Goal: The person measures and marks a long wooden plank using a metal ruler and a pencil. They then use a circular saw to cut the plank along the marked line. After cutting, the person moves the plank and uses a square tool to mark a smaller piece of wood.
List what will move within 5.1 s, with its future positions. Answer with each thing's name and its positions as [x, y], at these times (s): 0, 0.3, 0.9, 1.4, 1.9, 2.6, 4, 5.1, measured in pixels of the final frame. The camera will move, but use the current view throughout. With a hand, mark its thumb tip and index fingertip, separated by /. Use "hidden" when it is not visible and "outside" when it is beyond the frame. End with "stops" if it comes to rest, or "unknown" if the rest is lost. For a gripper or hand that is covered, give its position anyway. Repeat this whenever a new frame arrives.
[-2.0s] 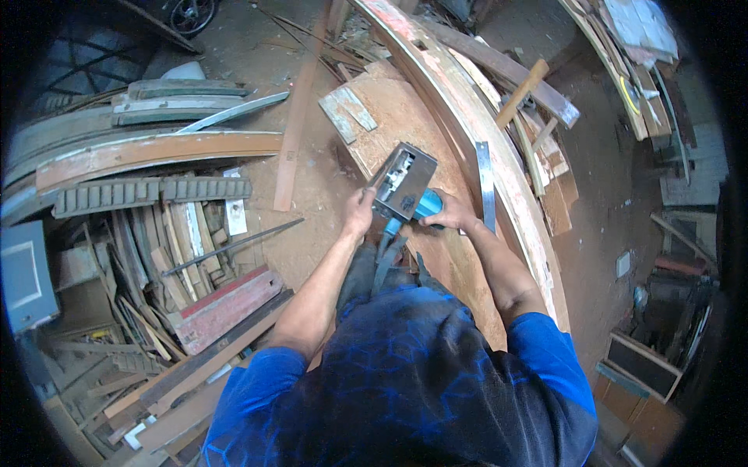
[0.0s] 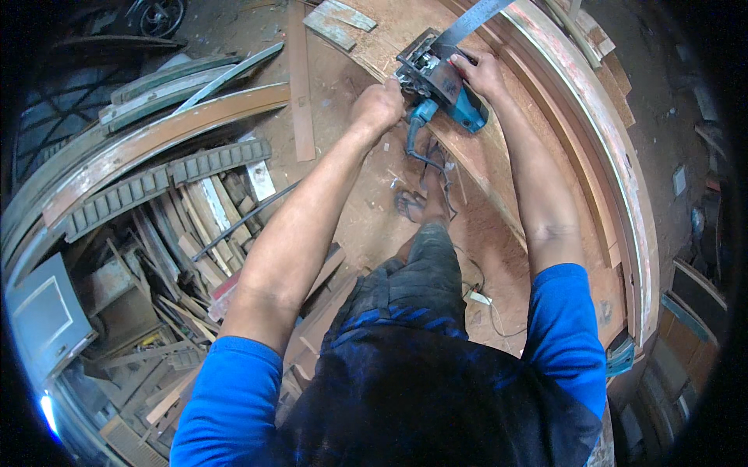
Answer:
metal try square with red and black handle: [460, 29] [456, 35] [484, 39] [486, 36] [470, 16] [454, 30] [457, 28] [457, 19]
left hand: [392, 80]/[397, 109] [428, 103]/[389, 58] [435, 104]/[395, 56] [430, 98]/[378, 51] [448, 99]/[391, 51] [463, 101]/[402, 47] [458, 101]/[404, 47] [447, 99]/[388, 47]

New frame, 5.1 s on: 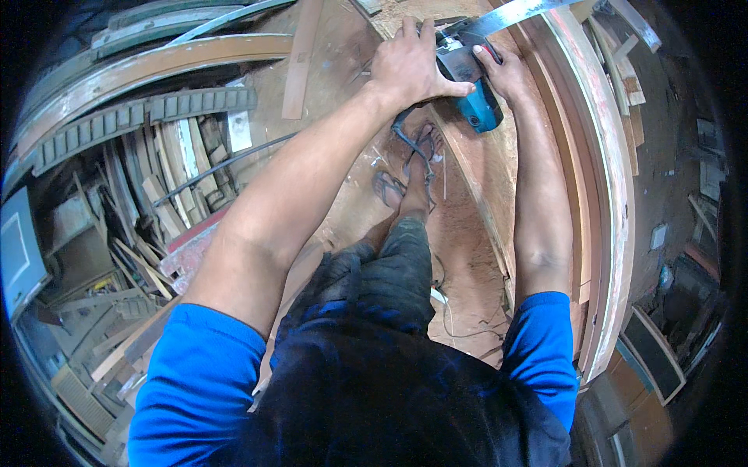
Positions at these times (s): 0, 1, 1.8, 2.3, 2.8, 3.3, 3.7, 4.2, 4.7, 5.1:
teal circular saw: [465, 70] [468, 75] [456, 72] [462, 72] [461, 69] [451, 68] stops
left hand: [470, 94]/[422, 21] [472, 93]/[424, 26] [423, 67]/[408, 88] [426, 70]/[428, 66] [425, 65]/[424, 63] [425, 67]/[393, 65] [421, 72]/[415, 60] [419, 72]/[400, 73] [411, 75]/[398, 71] [411, 78]/[408, 77]

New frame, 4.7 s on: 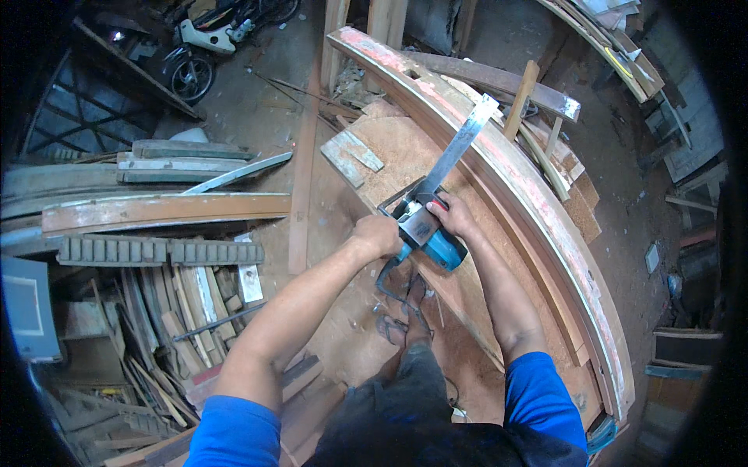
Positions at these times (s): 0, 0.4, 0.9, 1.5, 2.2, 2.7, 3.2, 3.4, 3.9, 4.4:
metal try square with red and black handle: [451, 155] [452, 153] [451, 155] [449, 160] [444, 165] [450, 162] [452, 162] [491, 130] [501, 143] [501, 143]
left hand: [394, 242]/[384, 240] [394, 244]/[392, 243] [397, 241]/[385, 243] [400, 231]/[403, 243] [404, 235]/[385, 216] [370, 228]/[385, 244] [378, 238]/[374, 248] [377, 238]/[375, 247] [376, 241]/[379, 248] [370, 206]/[364, 214]
right hand: [430, 206]/[434, 199] [429, 207]/[434, 201] [430, 206]/[433, 200] [431, 207]/[434, 200] [434, 204]/[438, 203] [432, 210]/[437, 206] [434, 210]/[438, 204] [481, 190]/[482, 179] [444, 272]/[452, 239] [418, 256]/[447, 242]

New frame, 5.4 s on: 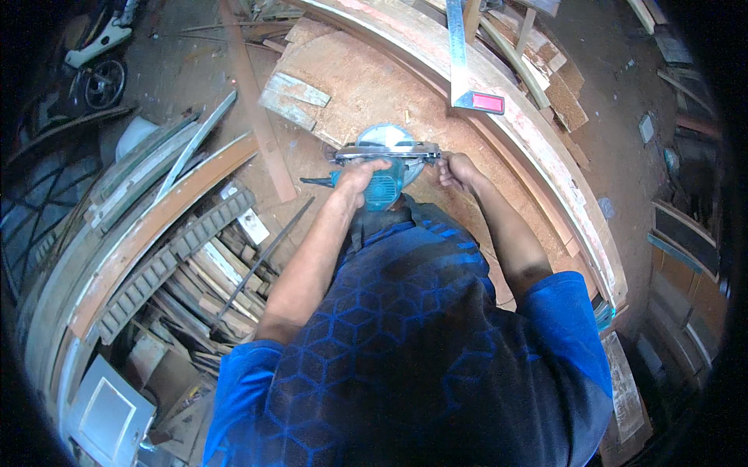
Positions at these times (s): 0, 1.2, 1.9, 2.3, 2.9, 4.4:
left hand: [390, 164]/[388, 157] [388, 162]/[389, 157] [389, 167]/[370, 162] [391, 167]/[370, 160] [391, 171]/[371, 162] [343, 150]/[345, 148]
right hand: [444, 156]/[439, 164] [441, 152]/[439, 163] [442, 162]/[440, 153] [442, 159]/[439, 159] [442, 156]/[440, 166] [448, 123]/[446, 130]

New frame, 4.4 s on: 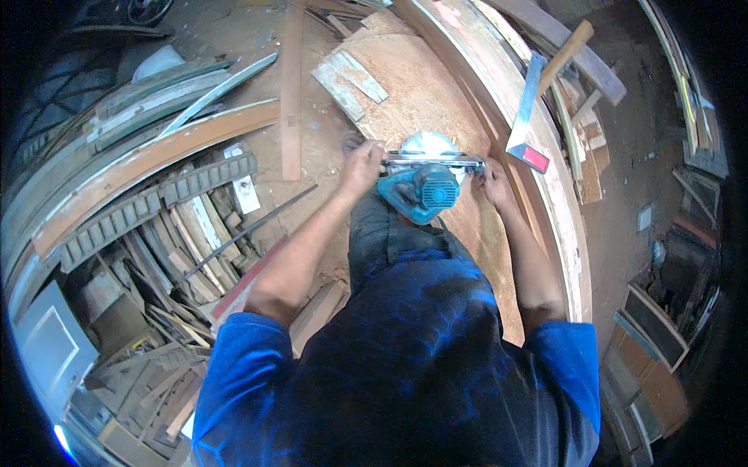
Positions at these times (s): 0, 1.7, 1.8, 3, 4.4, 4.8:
teal circular saw: [425, 179] [423, 152] [422, 149] [425, 161] stops
metal try square with red and black handle: [524, 114] [524, 114] [524, 114] [489, 132] [468, 105] [467, 105]
left hand: [387, 152]/[386, 150] [377, 171]/[372, 169] [378, 171]/[374, 169] [392, 184]/[372, 187] [380, 163]/[392, 173] [378, 163]/[387, 180]
right hand: [484, 161]/[479, 167] [460, 183]/[459, 166] [456, 183]/[457, 166] [456, 164]/[457, 157] [447, 140]/[452, 130] [447, 140]/[452, 129]

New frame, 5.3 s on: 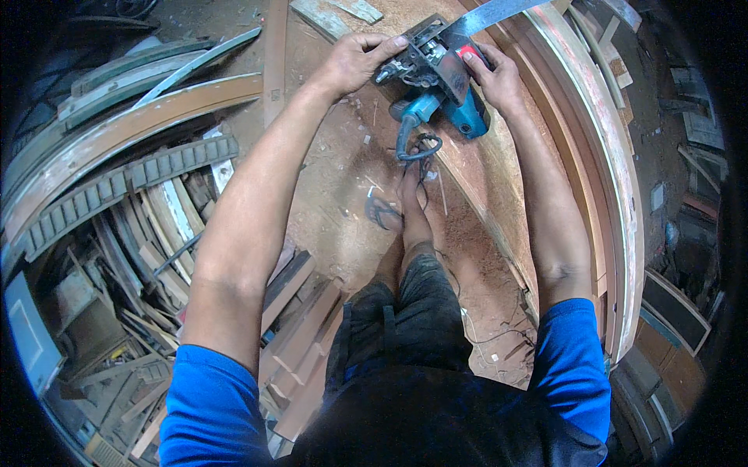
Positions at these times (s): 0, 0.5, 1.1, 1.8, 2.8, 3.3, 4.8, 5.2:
metal try square with red and black handle: [479, 19] [480, 17] [477, 19] [489, 12] [495, 9] stops
left hand: [407, 45]/[403, 56] [421, 39]/[394, 60] [432, 32]/[421, 58] [424, 36]/[416, 57] [427, 37]/[420, 58] [429, 37]/[424, 54] [386, 65]/[393, 85] [393, 66]/[393, 90]

